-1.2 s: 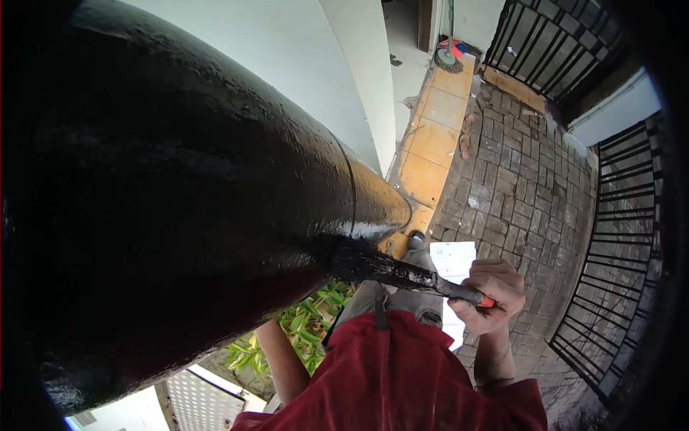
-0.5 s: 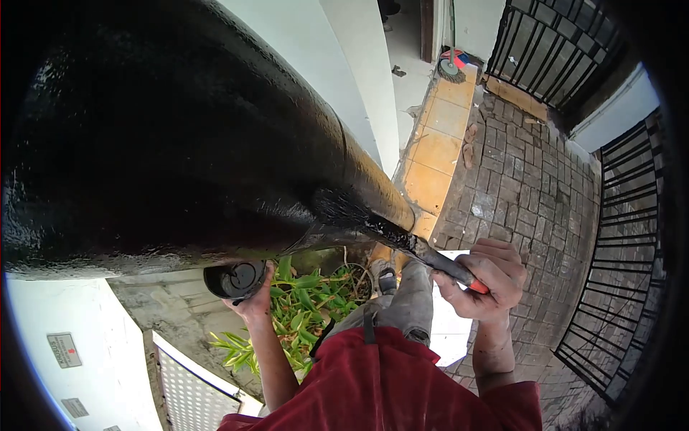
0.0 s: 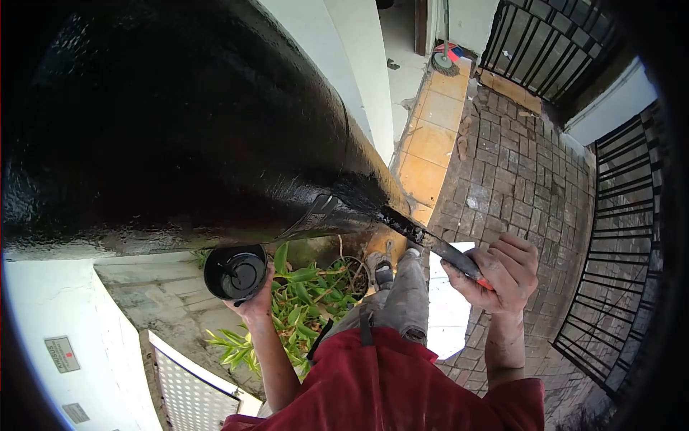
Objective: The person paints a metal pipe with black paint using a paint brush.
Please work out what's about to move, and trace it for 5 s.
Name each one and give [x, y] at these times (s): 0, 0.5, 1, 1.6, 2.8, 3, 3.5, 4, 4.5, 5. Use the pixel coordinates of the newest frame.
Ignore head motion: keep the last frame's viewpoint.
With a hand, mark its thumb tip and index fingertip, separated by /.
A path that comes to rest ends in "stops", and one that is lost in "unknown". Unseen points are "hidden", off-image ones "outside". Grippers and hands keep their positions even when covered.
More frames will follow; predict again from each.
paint brush with black and red handle: [411, 231] [426, 232] [469, 216] [459, 168] hidden hidden hidden hidden hidden hidden
round black paint container: [236, 273] [229, 282] [238, 284] [227, 274] [236, 288] [234, 286] [223, 284] [230, 283] [223, 282] [225, 287]
left hand: [218, 280]/[232, 256] [213, 297]/[222, 273] [222, 299]/[232, 274] [208, 294]/[216, 262] [223, 298]/[224, 276] [223, 294]/[225, 272] [214, 286]/[218, 263] [210, 289]/[217, 265] [207, 291]/[214, 273] unknown
right hand: [447, 266]/[471, 260] [457, 265]/[493, 266] [481, 250]/[475, 270] [490, 218]/[466, 238] unknown

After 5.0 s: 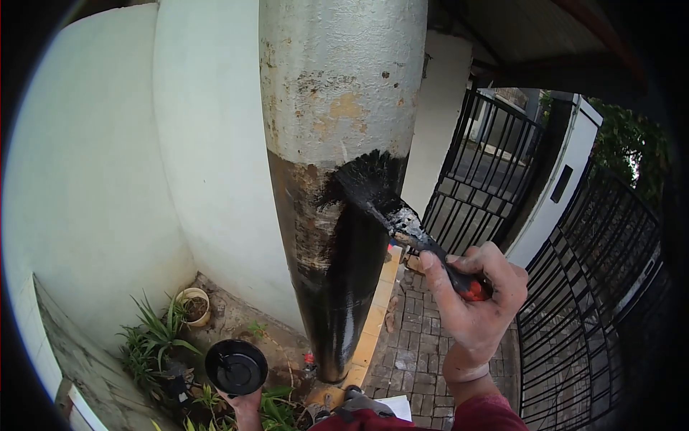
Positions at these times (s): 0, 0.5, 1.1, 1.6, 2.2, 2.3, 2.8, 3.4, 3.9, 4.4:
paint brush with black and red handle: [407, 226] [407, 240] [346, 262] [355, 272] [336, 292] [334, 301] [335, 310] [355, 280] [395, 342] [423, 320]
round black paint container: [243, 365] [251, 367] [265, 366] [259, 373] [271, 378] [273, 380] [271, 384] [272, 385] [252, 376] [213, 328]
right hand: [434, 257]/[465, 274] [423, 275]/[450, 282] [381, 304]/[396, 312] [378, 317]/[378, 322] [379, 318]/[369, 323] [377, 323]/[364, 326] [371, 321]/[368, 320] [378, 302]/[375, 294] [412, 344]/[421, 316] [437, 315]/[436, 305]

